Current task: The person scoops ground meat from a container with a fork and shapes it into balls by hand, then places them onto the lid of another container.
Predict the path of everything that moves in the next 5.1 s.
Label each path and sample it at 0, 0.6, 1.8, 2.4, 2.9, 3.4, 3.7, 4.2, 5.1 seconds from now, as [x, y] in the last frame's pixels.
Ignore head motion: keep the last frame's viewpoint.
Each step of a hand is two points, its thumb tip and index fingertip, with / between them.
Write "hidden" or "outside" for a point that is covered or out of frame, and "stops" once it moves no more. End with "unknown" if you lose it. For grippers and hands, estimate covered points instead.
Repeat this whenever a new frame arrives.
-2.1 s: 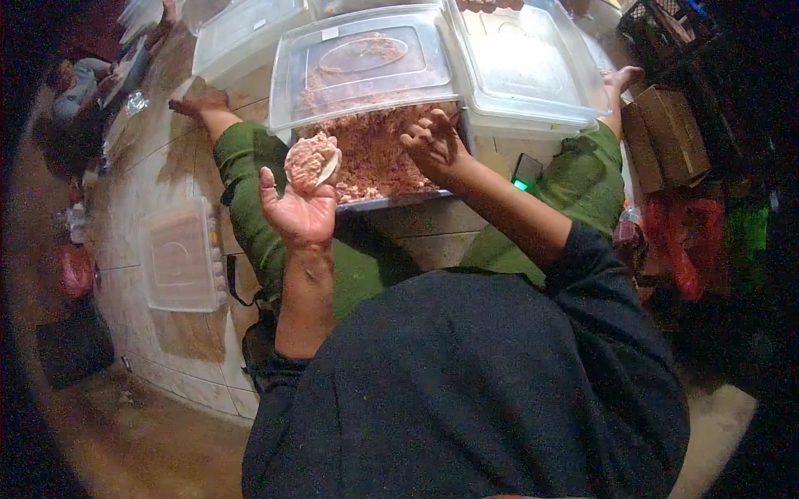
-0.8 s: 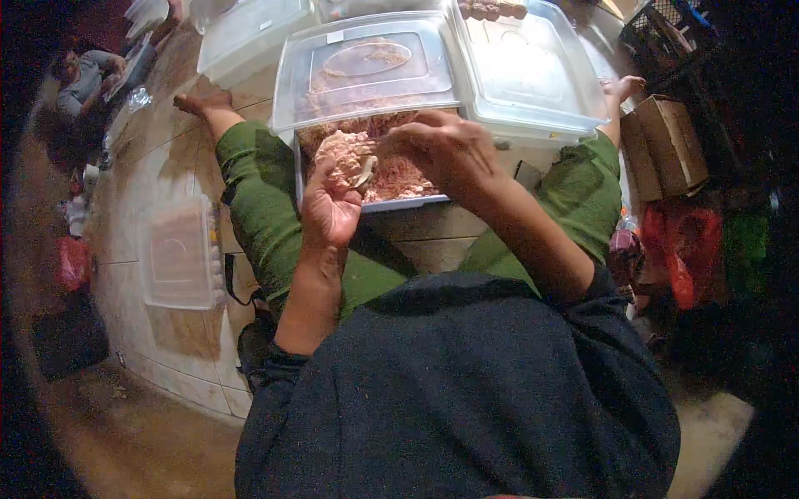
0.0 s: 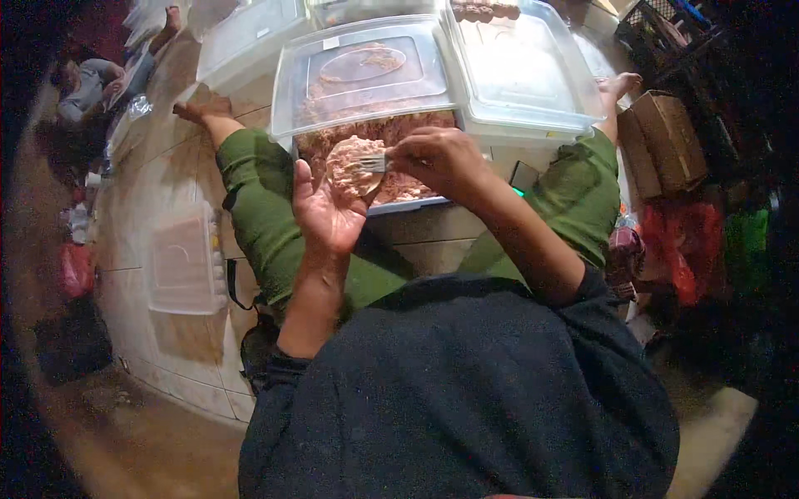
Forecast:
metal fork: [385, 161] [411, 138] hidden [399, 168] [408, 159] [394, 174] [406, 154] [386, 172] [393, 162]
ground meat ball in a wrapper: [356, 166] [394, 175] [364, 161] [355, 172] [375, 155] [357, 181] [334, 172] [346, 170] [368, 172]
left hand: [296, 160]/[350, 140] [369, 180]/[356, 156] [409, 168]/[356, 121] [399, 185]/[312, 112] [429, 185]/[303, 136] [416, 177]/[328, 114] [406, 175]/[293, 117] [405, 173]/[304, 111] [395, 176]/[380, 172]
right hand: [399, 165]/[394, 157] [413, 159]/[411, 167] [390, 191]/[385, 177] [401, 189]/[390, 165] [395, 184]/[394, 154] [388, 205]/[390, 189] [403, 179]/[398, 173] [392, 194]/[394, 176] [408, 165]/[403, 154]

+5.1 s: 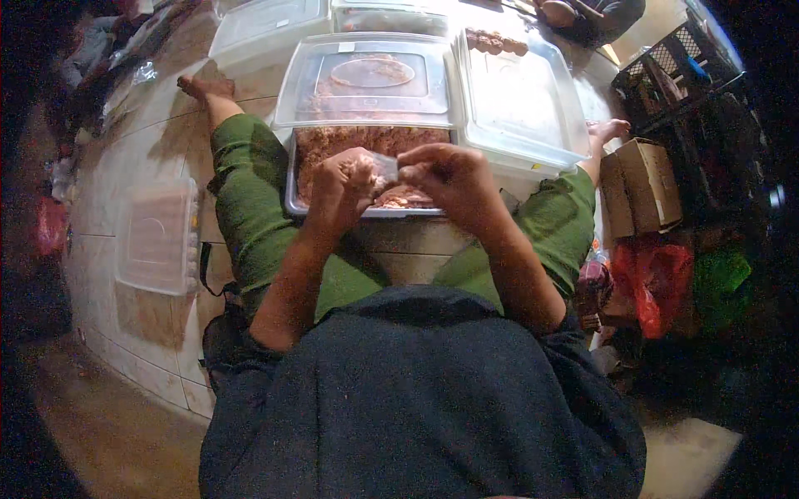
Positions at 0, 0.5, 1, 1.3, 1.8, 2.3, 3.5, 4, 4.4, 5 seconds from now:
metal fork: [392, 167] [429, 195] [385, 179] [384, 188] [388, 180] [379, 188] [380, 183] [379, 180] [402, 170] [420, 162]
left hand: [389, 182]/[374, 176] [392, 183]/[346, 113] [399, 188]/[383, 176] [390, 188]/[376, 181] [390, 193]/[372, 167] [392, 186]/[385, 166] [388, 190]/[378, 178] [385, 184]/[369, 162] [394, 194]/[385, 171] [385, 191]/[371, 172]
right hand: [406, 171]/[402, 161] [449, 181]/[450, 185] [414, 191]/[404, 179] [422, 193]/[411, 179] [425, 183]/[413, 172] [406, 199]/[399, 185] [403, 200]/[398, 188] [411, 190]/[403, 179] [423, 182]/[418, 171] [430, 186]/[428, 166]

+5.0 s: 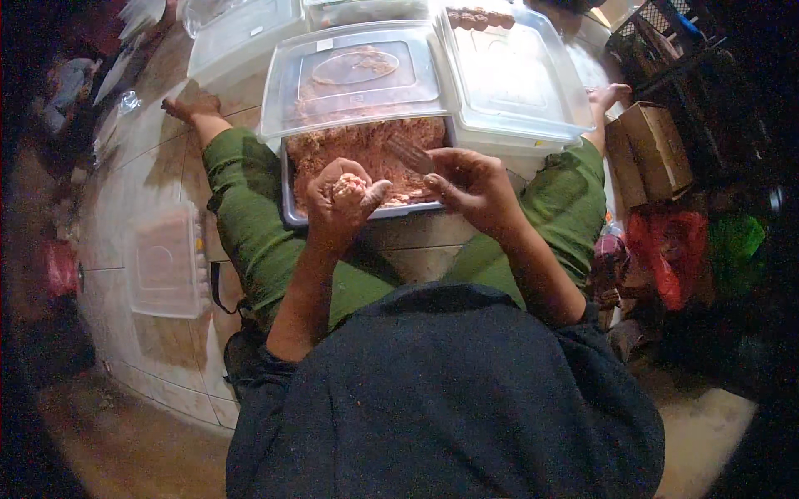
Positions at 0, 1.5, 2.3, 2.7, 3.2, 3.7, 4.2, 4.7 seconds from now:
metal fork: [416, 157] [377, 189] [405, 163] [388, 180] [370, 201] [405, 159] [418, 169] [418, 169]
ground meat ball in a wrapper: [348, 190] [356, 195] [349, 198] [356, 193] [354, 191] [353, 182] [435, 124] [500, 26]
left hand: [383, 191]/[366, 173] [385, 194]/[366, 168] [386, 197]/[369, 186] [388, 193]/[321, 130] [381, 195]/[372, 184] [389, 199]/[340, 134] [339, 190]/[319, 137] [274, 157]/[270, 150]
right hand: [429, 181]/[425, 160] [402, 198]/[392, 185] [429, 173]/[419, 164] [410, 186]/[401, 174] [397, 198]/[390, 188] [418, 171]/[406, 140] [431, 151]/[429, 97] [491, 32]/[501, 15]

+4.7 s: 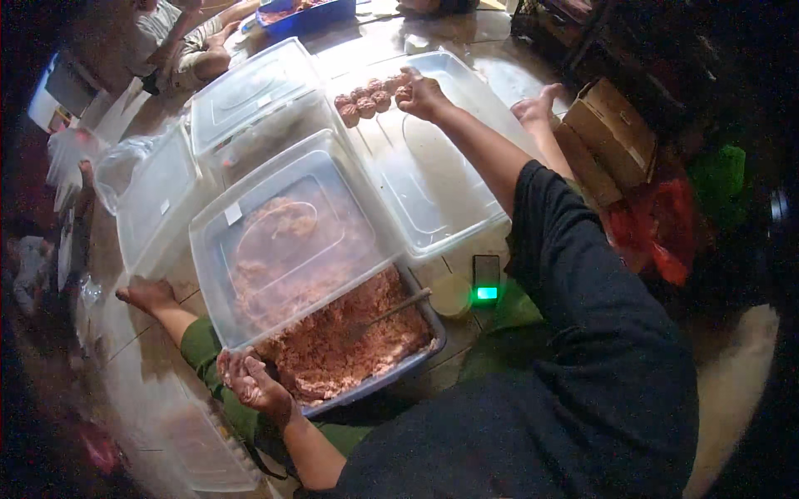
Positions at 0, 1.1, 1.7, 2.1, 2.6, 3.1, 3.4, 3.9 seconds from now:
metal fork: [388, 313] [388, 313] [388, 313] [388, 313] [371, 310] [440, 96] [417, 93] [418, 96]
left hand: [249, 359]/[241, 353] [255, 359]/[244, 352] [256, 358]/[245, 352] [268, 356]/[262, 359] [441, 374]/[451, 356] [459, 327]/[466, 310] [463, 332]/[469, 314] [464, 330]/[468, 311]
right hand: [396, 99]/[397, 72] [390, 107]/[407, 79] [423, 89]/[417, 77] [376, 130]/[378, 126] [392, 299]/[379, 291] [461, 110]/[445, 98] [442, 108]/[424, 93] [443, 108]/[428, 99]

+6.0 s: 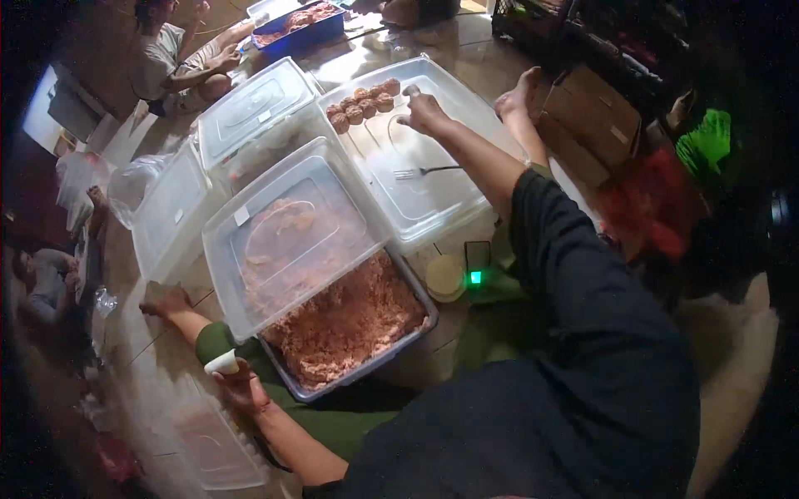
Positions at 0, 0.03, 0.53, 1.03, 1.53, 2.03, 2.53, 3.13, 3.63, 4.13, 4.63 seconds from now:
metal fork: [424, 171] [424, 171] [424, 171] [424, 171] [451, 187] [449, 197] [296, 313] [285, 331] [323, 356] [304, 372] [287, 372]
round dumpling wrapper: [221, 363] [222, 359] [232, 367] [231, 359] [254, 354] [251, 346] [257, 342] [248, 346] [257, 347] [325, 341] [307, 340]
left hand: [216, 380]/[213, 368] [214, 377]/[211, 365] [222, 381]/[219, 370] [223, 378]/[220, 358] [254, 360]/[245, 340] [253, 353]/[242, 340] [249, 346]/[241, 326] [242, 352]/[232, 334] [240, 353]/[240, 331] [293, 340]/[312, 315] [274, 350]/[285, 323]
right hand: [401, 128]/[407, 100] [395, 122]/[405, 90] [383, 108]/[384, 80] [427, 163]/[433, 146] [468, 176]/[468, 169] [463, 187]/[463, 182] [300, 298]/[299, 294] [307, 341]/[301, 339] [350, 330]/[353, 323] [334, 336]/[330, 327] [331, 330]/[320, 326]

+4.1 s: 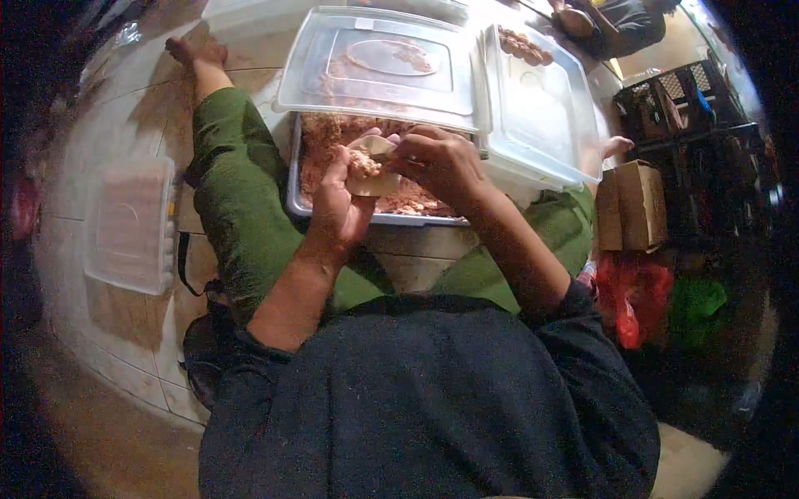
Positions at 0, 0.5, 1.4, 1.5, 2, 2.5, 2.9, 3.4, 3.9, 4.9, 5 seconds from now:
metal fork: [386, 160] [367, 148] [370, 157] [380, 147] [363, 154] [361, 121] [363, 134] [348, 141] [406, 156] [475, 184] [460, 186]
round dumpling wrapper: [371, 167] [346, 157] [341, 159] [332, 155] [303, 145] [242, 140] [250, 134] [305, 146] [351, 166] [385, 182] [398, 185]
left hand: [340, 144]/[380, 136] [303, 144]/[338, 127] [307, 144]/[340, 128] [298, 142]/[332, 127] [240, 139]/[296, 117] [187, 152]/[234, 114] [196, 144]/[242, 108] [248, 138]/[302, 120] [336, 148]/[352, 129] [363, 170]/[385, 140] [350, 166]/[398, 142]
right hand: [395, 166]/[397, 155] [396, 159]/[390, 147] [394, 164]/[389, 158] [401, 159]/[395, 150] [384, 157]/[383, 147] [331, 169]/[331, 171] [343, 181]/[340, 175] [360, 138]/[371, 141] [415, 154]/[420, 148] [460, 182]/[459, 179] [444, 188]/[444, 184]

